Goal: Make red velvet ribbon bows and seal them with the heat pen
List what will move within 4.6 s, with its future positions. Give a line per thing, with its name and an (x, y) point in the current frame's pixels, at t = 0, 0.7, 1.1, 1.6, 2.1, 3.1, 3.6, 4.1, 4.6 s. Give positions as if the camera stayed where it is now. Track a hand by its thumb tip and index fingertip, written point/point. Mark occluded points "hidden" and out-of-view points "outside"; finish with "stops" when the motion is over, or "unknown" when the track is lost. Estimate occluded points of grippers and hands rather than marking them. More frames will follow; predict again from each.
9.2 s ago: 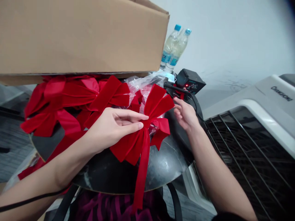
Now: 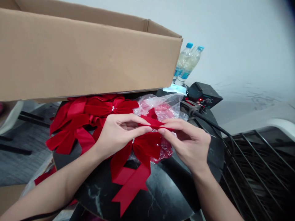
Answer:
red velvet bow: (134, 143) (134, 143) (134, 143) (137, 145) (154, 168) (163, 165) (161, 158) (164, 158) (165, 158)
short red velvet strip: (154, 124) (154, 128) (150, 139) (151, 159) (178, 169) (162, 162) (162, 156) (164, 156) (165, 157)
left hand: (151, 133)/(152, 123) (149, 132)/(151, 126) (145, 146)/(150, 133) (144, 153)/(140, 145) (163, 178)/(164, 179) (166, 171)/(159, 159) (161, 152)/(149, 157) (163, 151)/(154, 157) (163, 152)/(157, 155)
right hand: (160, 131)/(161, 128) (156, 131)/(155, 121) (157, 148)/(154, 150) (157, 167)/(157, 169) (186, 172)/(187, 177) (165, 168)/(164, 178) (165, 165)/(163, 165) (167, 166)/(167, 171) (168, 165)/(169, 172)

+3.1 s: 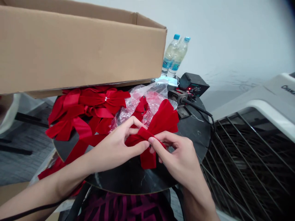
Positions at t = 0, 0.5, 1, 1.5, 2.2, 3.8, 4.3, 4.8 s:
red velvet bow: (147, 136) (146, 131) (148, 131) (149, 131) (150, 130) (150, 138) (142, 149) (137, 129)
short red velvet strip: (147, 135) (147, 130) (149, 131) (150, 131) (151, 130) (150, 141) hidden hidden
left hand: (150, 141)/(144, 133) (145, 126)/(136, 131) (147, 126)/(140, 131) (148, 127)/(143, 129) (148, 125)/(146, 127) (148, 143)/(142, 128) (147, 146)/(145, 148) (137, 129)/(130, 128)
right hand: (149, 139)/(149, 148) (149, 137)/(148, 137) (152, 139)/(153, 142) (152, 138)/(154, 143) (153, 138)/(156, 146) (153, 144)/(157, 149) (163, 164)/(152, 166) (155, 213)/(144, 203)

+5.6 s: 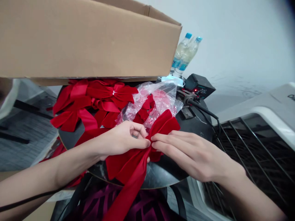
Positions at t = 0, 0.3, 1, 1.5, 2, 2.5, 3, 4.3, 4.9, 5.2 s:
red velvet bow: (150, 142) (150, 144) (145, 144) (146, 144) (149, 137) (147, 127) (146, 122) (156, 151) (164, 174) (167, 137)
short red velvet strip: hidden hidden hidden hidden hidden hidden hidden hidden (164, 174) (167, 137)
left hand: (154, 148)/(144, 142) (152, 149)/(150, 144) (152, 149)/(154, 120) (152, 151)/(153, 134) (150, 141)/(142, 137) (147, 127)/(140, 124) (145, 121)/(140, 116) (167, 167)/(153, 151) (173, 189)/(160, 156) (172, 141)/(171, 136)
right hand: (170, 149)/(155, 147) (160, 147)/(153, 147) (151, 143)/(147, 146) (153, 144)/(149, 148) (161, 142)/(155, 138) (151, 136)/(147, 135) (149, 158)/(144, 145) outside (167, 172)/(159, 168) (173, 140)/(167, 141)

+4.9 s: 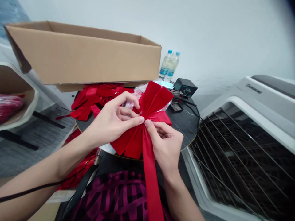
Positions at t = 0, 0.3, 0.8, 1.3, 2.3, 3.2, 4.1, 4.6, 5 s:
black heat pen: (185, 101) (185, 101) (185, 101) (202, 111) (174, 117) (172, 121) (168, 116) (206, 103) (187, 98)
red velvet bow: (144, 120) (149, 109) (149, 101) (148, 113) (148, 114) (147, 114) (147, 114) stops
short red velvet strip: (144, 120) (149, 109) (149, 101) (148, 113) (148, 114) (147, 114) (147, 114) stops
left hand: (147, 121)/(140, 107) (151, 108)/(151, 107) (150, 102)/(150, 100) (147, 114)/(149, 112) (147, 116)/(150, 114) (146, 116)/(150, 113) (146, 116)/(150, 113) (145, 115)/(149, 112) (145, 113)/(149, 110)
right hand: (147, 121)/(144, 123) (154, 110)/(151, 114) (175, 97)/(181, 96) (185, 108)/(186, 107) (162, 111)/(160, 108) (164, 115)/(166, 119) (158, 114)/(159, 111) (201, 100)/(201, 102) (180, 97)/(183, 96)

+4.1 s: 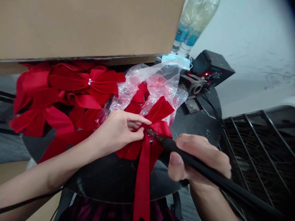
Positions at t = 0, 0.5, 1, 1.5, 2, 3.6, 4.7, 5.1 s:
black heat pen: (194, 161) (276, 122) (221, 95) (212, 94) stops
red velvet bow: (147, 127) (146, 125) (148, 125) (152, 131) (97, 153) hidden hidden hidden
short red velvet strip: (147, 127) (146, 125) (148, 125) (152, 131) (97, 153) hidden hidden hidden
red velvet bow: (90, 81) (90, 81) (90, 81) (90, 81) (90, 81) hidden (120, 143) (120, 143)
short red velvet strip: (135, 106) (135, 106) (135, 106) hidden hidden hidden (138, 97) (140, 107)
left hand: (145, 133)/(152, 125) (143, 130)/(150, 122) (143, 130)/(151, 121) (149, 135)/(147, 117) (74, 161)/(81, 120) unknown
right hand: (169, 148)/(174, 148) (266, 116)/(263, 120) (207, 92)/(212, 91) (196, 92)/(203, 88) (187, 121)/(186, 126) unknown

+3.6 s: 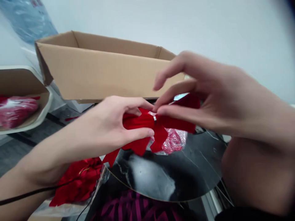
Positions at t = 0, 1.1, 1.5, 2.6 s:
red velvet bow: (155, 118) (165, 142) stops
short red velvet strip: hidden (168, 120) (173, 125) (175, 128)
right hand: (174, 102)/(166, 88) (176, 117)/(172, 116) (181, 128)/(183, 126) (174, 130)/(171, 126)

